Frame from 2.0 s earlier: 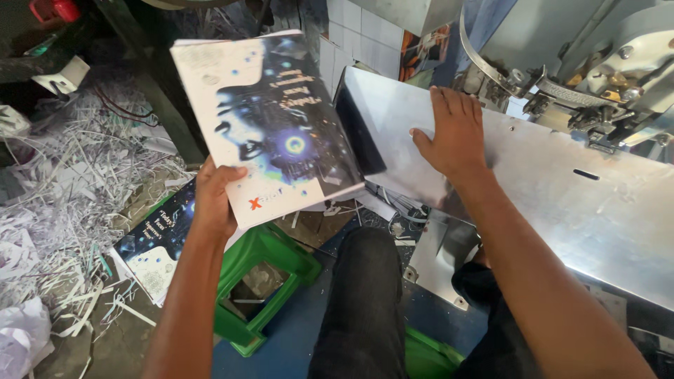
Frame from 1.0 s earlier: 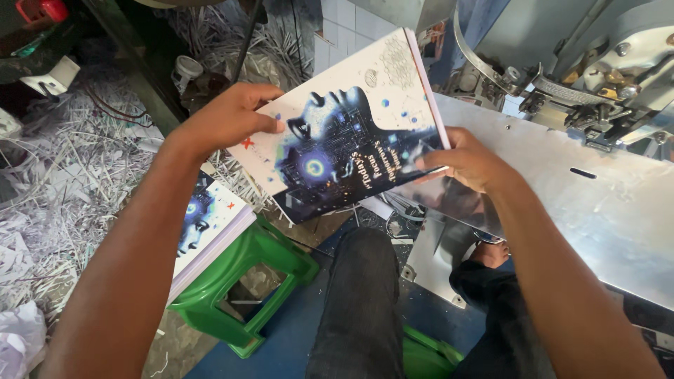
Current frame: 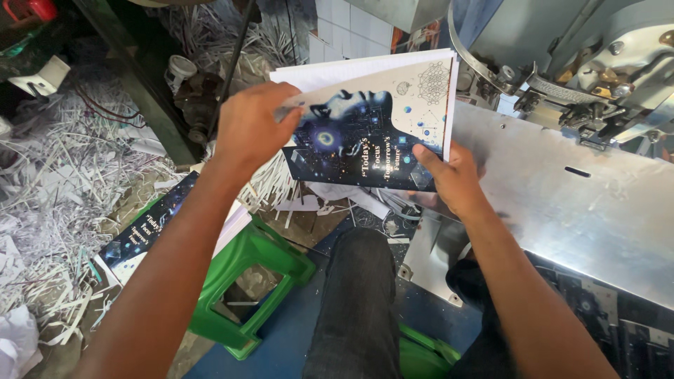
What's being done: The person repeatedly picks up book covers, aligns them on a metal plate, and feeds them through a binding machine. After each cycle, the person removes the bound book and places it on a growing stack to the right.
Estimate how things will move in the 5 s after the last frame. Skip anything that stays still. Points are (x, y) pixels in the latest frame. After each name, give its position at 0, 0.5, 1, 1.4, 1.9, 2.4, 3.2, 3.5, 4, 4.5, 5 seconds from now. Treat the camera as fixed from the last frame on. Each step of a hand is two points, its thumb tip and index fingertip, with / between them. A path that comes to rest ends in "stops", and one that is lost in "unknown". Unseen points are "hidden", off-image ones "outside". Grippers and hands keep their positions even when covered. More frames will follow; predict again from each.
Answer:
notebook with dark blue digital face cover: (369, 126) (362, 118) (337, 111) (315, 94) (300, 77) (317, 74) (376, 126) (380, 136) (387, 138) (390, 144) (418, 153)
left hand: (298, 113)/(295, 97) (284, 145)/(291, 130) (282, 159)/(280, 140) (260, 144)/(255, 123) (216, 98)/(221, 80) (203, 26)/(228, 47) (311, 62)/(311, 58) (325, 73)/(324, 69) (333, 76)/(324, 77) (335, 83)/(323, 86) (361, 91)/(342, 93)
right hand: (420, 150)/(413, 141) (422, 149)/(414, 143) (408, 143)/(412, 118) (398, 174)/(391, 141) (389, 148)/(384, 132) (394, 142)/(389, 123) (455, 124)/(447, 115) (457, 122)/(451, 119) (465, 121)/(459, 135) (469, 126)/(467, 143) (505, 135)/(500, 149)

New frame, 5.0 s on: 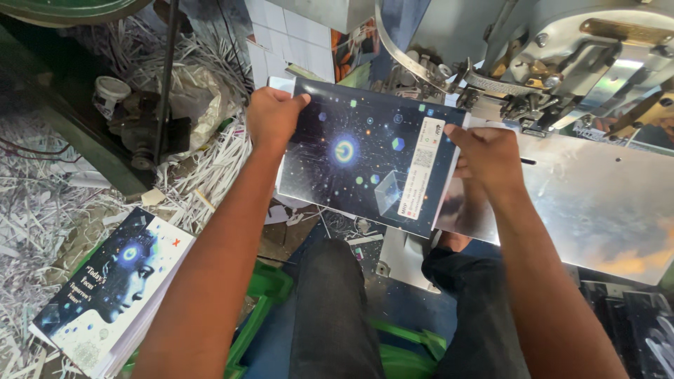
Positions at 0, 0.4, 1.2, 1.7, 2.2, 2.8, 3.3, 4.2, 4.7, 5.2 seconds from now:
notebook with dark blue digital face cover: (371, 155) (396, 161) (438, 169) (453, 174) (460, 175) (462, 177) (460, 175) (467, 183) (498, 190) (516, 196)
left hand: (306, 98)/(287, 101) (334, 103)/(316, 108) (373, 112)/(355, 117) (388, 115)/(369, 119) (396, 116)/(376, 122) (398, 117)/(378, 121) (397, 117)/(377, 123) (402, 132)/(402, 118) (433, 139)/(431, 125) (451, 143)/(450, 129)
right hand: (450, 129)/(448, 142) (481, 135)/(477, 144) (530, 139)/(527, 150) (546, 148)/(555, 161) (550, 158)/(566, 134) (550, 156)/(564, 134) (551, 157)/(562, 133) (559, 152)/(565, 146) (598, 162)/(605, 163) (617, 166)/(620, 166)

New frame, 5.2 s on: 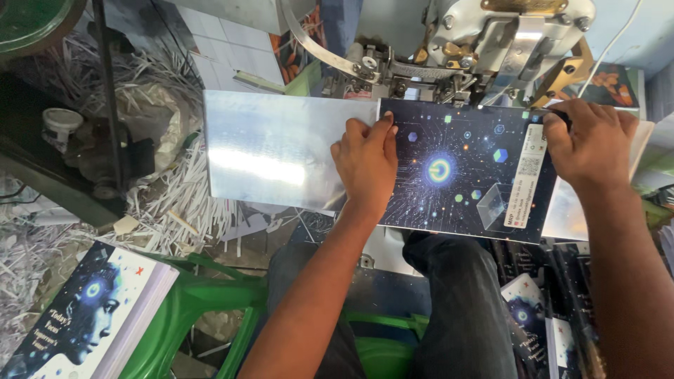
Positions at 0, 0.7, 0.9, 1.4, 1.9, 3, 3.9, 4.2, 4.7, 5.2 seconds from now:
notebook with dark blue digital face cover: (467, 171) (473, 173) (474, 173) (501, 175) (528, 176) (541, 178) (543, 177) (568, 178) (632, 180) outside
left hand: (394, 129)/(390, 116) (400, 132)/(396, 118) (400, 133)/(396, 119) (426, 138)/(425, 123) (445, 140)/(447, 126) (459, 144)/(462, 127) (464, 152)/(466, 125) (494, 174)/(491, 149) (569, 189)/(559, 152) outside
right hand: (556, 125)/(560, 124) (567, 129)/(569, 123) (564, 130)/(566, 126) (507, 137)/(507, 111) (501, 132)/(512, 110) (515, 136)/(526, 113) (546, 161)/(551, 100) (569, 160)/(576, 92) (662, 172)/(673, 120) outside

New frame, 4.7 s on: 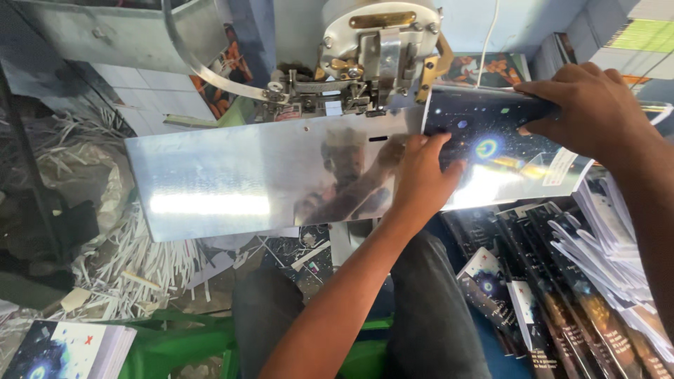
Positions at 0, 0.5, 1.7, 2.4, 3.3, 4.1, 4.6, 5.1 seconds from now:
notebook with dark blue digital face cover: (508, 145) (557, 102) (498, 133) (492, 162) (512, 122) (662, 121) outside outside
left hand: (462, 164)/(448, 134) (551, 142)/(519, 99) (436, 136)/(443, 147) (434, 135)/(439, 151) (469, 164)/(471, 172) (464, 162)/(458, 179) (472, 162)/(465, 179) (469, 162)/(460, 181)
right hand: (529, 134)/(525, 91) (619, 109)/(630, 89) (461, 178)/(469, 147) (552, 212)/(532, 205) (546, 190)/(533, 185) (666, 183)/(656, 176) outside outside

